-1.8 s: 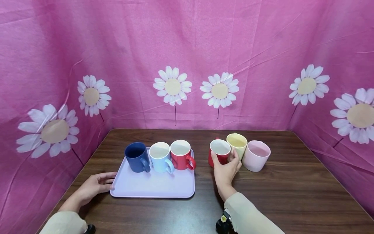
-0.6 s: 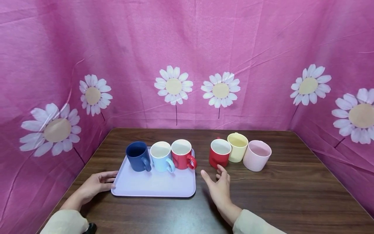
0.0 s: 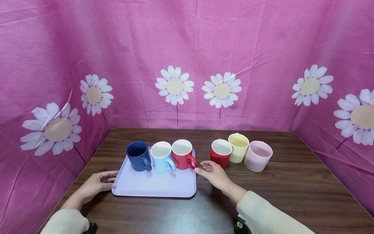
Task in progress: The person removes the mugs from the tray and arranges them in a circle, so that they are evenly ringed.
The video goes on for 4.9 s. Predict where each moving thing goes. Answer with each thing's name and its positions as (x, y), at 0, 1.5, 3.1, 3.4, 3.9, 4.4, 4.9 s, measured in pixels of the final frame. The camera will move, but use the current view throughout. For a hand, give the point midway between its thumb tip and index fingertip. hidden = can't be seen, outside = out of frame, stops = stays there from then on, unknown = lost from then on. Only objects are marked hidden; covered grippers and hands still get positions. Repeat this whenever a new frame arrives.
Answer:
red mug with white interior: (182, 154) (182, 154) (191, 160) (197, 165) (214, 174) (235, 178) (256, 179)
right hand: (202, 168) (195, 163) (209, 171) (218, 175) (237, 183) (260, 189) (282, 191)

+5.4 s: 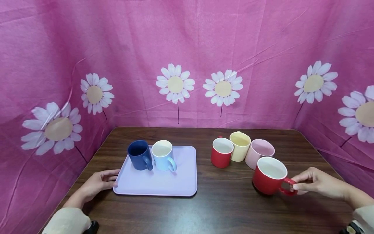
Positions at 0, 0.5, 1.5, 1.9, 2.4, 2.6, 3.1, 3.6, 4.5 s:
right hand: (298, 190) (300, 190) (302, 188) (306, 180) (311, 164) (308, 156) (286, 147) (257, 150) (212, 163)

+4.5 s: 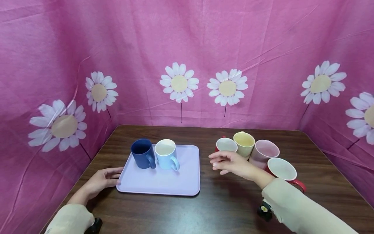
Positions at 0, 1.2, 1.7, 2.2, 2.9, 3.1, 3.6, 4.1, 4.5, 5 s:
light blue mug: (166, 154) (166, 154) (166, 154) (166, 154) (166, 155) (166, 157) (166, 163) (169, 168) (176, 170) (190, 169)
right hand: (216, 164) (182, 164) (178, 164) (177, 164) (177, 166) (178, 167) (182, 172) (187, 177) (195, 179) (208, 182)

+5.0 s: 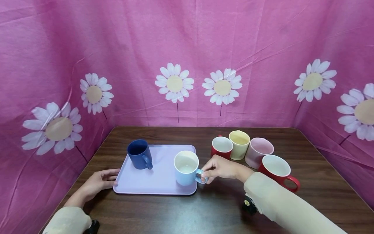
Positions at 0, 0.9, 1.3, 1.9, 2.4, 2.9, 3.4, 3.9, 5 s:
light blue mug: (186, 168) (216, 176) (231, 179) (247, 182) (251, 181) (253, 179) stops
right hand: (205, 181) (237, 192) (252, 196) (270, 201) (274, 200) (275, 198) (275, 197) (283, 194) (255, 157)

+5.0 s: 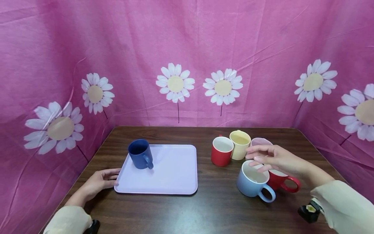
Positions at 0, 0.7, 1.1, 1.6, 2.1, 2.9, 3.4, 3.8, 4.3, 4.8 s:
navy blue mug: (140, 154) (140, 154) (140, 154) (140, 154) (140, 154) (140, 154) (139, 153) (139, 154) (139, 155) (141, 162)
right hand: (256, 157) (217, 151) (197, 153) (180, 156) (168, 157) (154, 157) (149, 160) (147, 161) (149, 163) (155, 168)

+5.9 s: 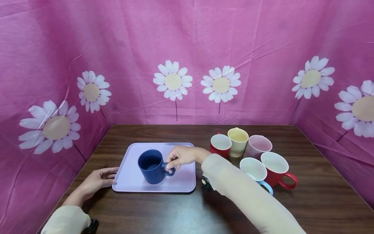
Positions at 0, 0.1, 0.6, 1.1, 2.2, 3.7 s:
navy blue mug: (152, 166) (155, 166) (170, 168) (184, 172) (217, 175) hidden
right hand: (171, 172) (173, 173) (189, 176) (204, 181) (231, 190) unknown

